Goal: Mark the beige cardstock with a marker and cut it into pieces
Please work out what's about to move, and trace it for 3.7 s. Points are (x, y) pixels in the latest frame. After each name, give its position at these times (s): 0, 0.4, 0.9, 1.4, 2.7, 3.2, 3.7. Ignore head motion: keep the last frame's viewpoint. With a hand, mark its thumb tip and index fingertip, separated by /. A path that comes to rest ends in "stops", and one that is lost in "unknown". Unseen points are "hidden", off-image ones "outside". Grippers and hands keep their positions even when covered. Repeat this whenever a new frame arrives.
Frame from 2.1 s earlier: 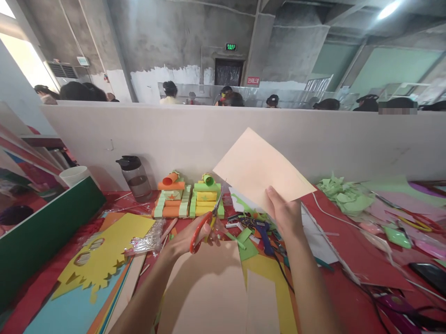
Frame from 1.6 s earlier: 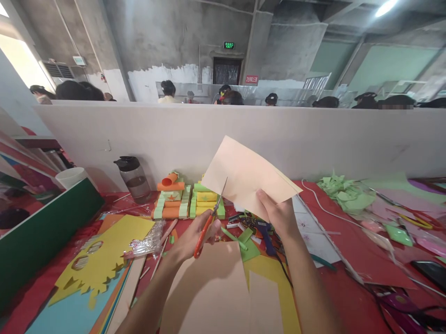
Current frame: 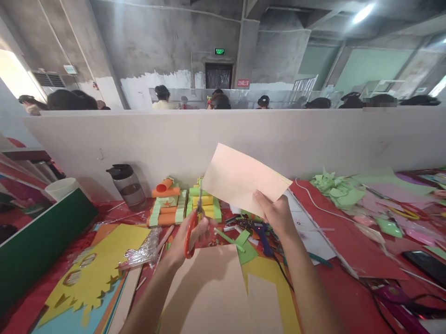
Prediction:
orange-handled scissors: (197, 215) (177, 214) (164, 219) (175, 221) (216, 224) (213, 221) (213, 221)
beige cardstock sheet: (243, 181) (219, 191) (199, 188) (213, 193) hidden (248, 183) (250, 183)
left hand: (209, 218)/(207, 226) (204, 209)/(198, 211) (193, 209)/(187, 202) (203, 214)/(200, 214) (212, 233)/(227, 241) (212, 224)/(217, 242) (217, 220)/(220, 241)
right hand: (253, 192)/(256, 203) (234, 199)/(234, 206) (225, 250)/(210, 229) (210, 208)/(210, 226) unknown

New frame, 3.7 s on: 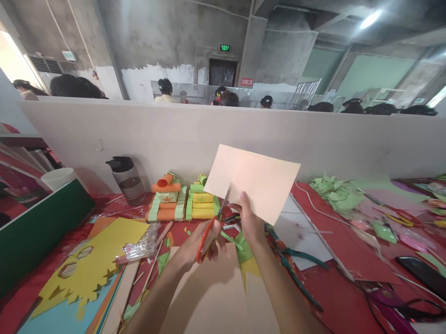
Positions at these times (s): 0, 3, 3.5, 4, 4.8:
beige cardstock sheet: (253, 182) hidden hidden (243, 184) (242, 183)
left hand: (221, 218)/(222, 239) (228, 225)/(225, 234) (230, 230)/(223, 232) (228, 225)/(225, 235) (232, 225)/(224, 236)

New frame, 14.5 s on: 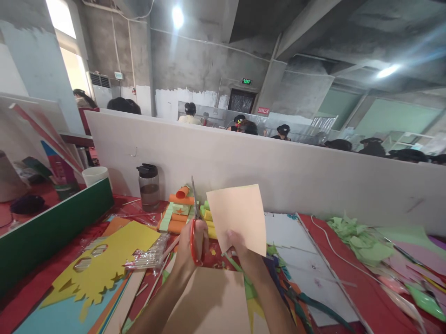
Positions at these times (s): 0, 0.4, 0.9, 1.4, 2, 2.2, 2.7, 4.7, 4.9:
orange-handled scissors: (194, 223) (192, 216) (186, 214) (183, 210) (187, 211) (187, 211) (187, 214) (202, 221) (200, 221)
beige cardstock sheet: (238, 219) (249, 215) (234, 221) (225, 223) (222, 237) (222, 235) (223, 232) (242, 218) (242, 217)
left hand: (205, 221)/(212, 235) (195, 219)/(200, 234) (211, 220)/(198, 220) (205, 218)/(193, 220) (207, 227)/(192, 224) (207, 226)/(193, 224) (209, 224)/(195, 225) (220, 242)/(207, 233) (223, 241)/(207, 233)
right hand: (228, 233)/(229, 246) (241, 228)/(244, 247) (232, 237)/(242, 261) (227, 235)/(225, 236) (233, 230)/(227, 226) (233, 228)/(229, 223) (234, 226)/(231, 217) (252, 218)/(251, 211) (252, 217)/(252, 212)

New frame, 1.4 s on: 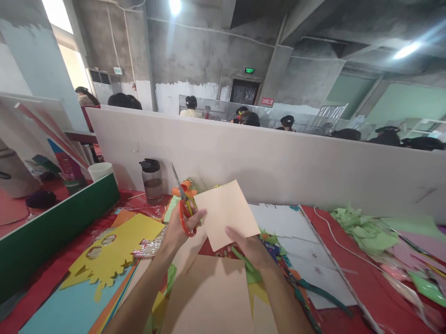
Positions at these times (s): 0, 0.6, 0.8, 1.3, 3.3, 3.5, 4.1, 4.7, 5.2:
orange-handled scissors: (185, 202) (188, 203) (188, 203) (189, 206) (203, 213) (202, 212) (201, 211) (200, 209) (198, 208)
beige cardstock sheet: (226, 214) (223, 227) (223, 225) (224, 222) (242, 209) (242, 208) (243, 208) (242, 217) (234, 228)
left hand: (206, 209)/(195, 212) (208, 218)/(194, 216) (208, 217)/(194, 215) (210, 215)/(197, 216) (221, 232)/(208, 224) (223, 230)/(208, 223) (223, 226)/(210, 223) (220, 225)/(208, 221) (219, 220)/(206, 220)
right hand: (228, 226)/(226, 227) (233, 221)/(228, 217) (234, 218)/(229, 214) (235, 217)/(231, 208) (252, 209)/(251, 203) (252, 208)/(252, 204) (253, 209)/(253, 203) (250, 210)/(249, 206) (243, 216)/(237, 209)

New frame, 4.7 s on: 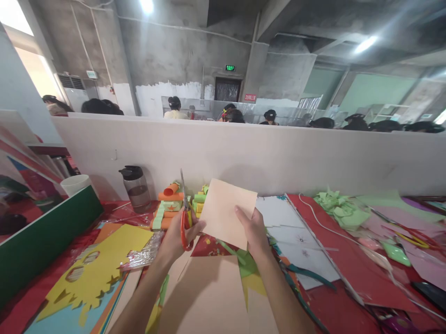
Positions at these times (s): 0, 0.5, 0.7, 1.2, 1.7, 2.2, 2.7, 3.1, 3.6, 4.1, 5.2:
orange-handled scissors: (185, 212) (183, 211) (178, 209) (159, 212) (164, 216) (169, 216) (179, 211) (195, 234) (200, 231) stops
beige cardstock sheet: (228, 213) (221, 225) (220, 236) (209, 214) (213, 212) (219, 213) (251, 205) (262, 202) (255, 202) stops
left hand: (207, 225)/(195, 223) (205, 220)/(192, 222) (202, 219)/(189, 219) (186, 208)/(173, 213) (191, 209)/(178, 217) (197, 213)/(186, 219) (196, 226)/(189, 220) (194, 260)/(198, 241) (205, 250)/(203, 244) (206, 236)/(204, 242) (205, 233)/(203, 245)
right hand: (235, 206)/(235, 202) (227, 213)/(223, 206) (223, 221)/(217, 214) (234, 224)/(218, 208) (218, 213)/(221, 203) (226, 209)/(229, 204) (254, 201)/(258, 197) (269, 199)/(270, 200) (263, 200)/(263, 199) (258, 201)/(259, 200) (259, 200)/(262, 197)

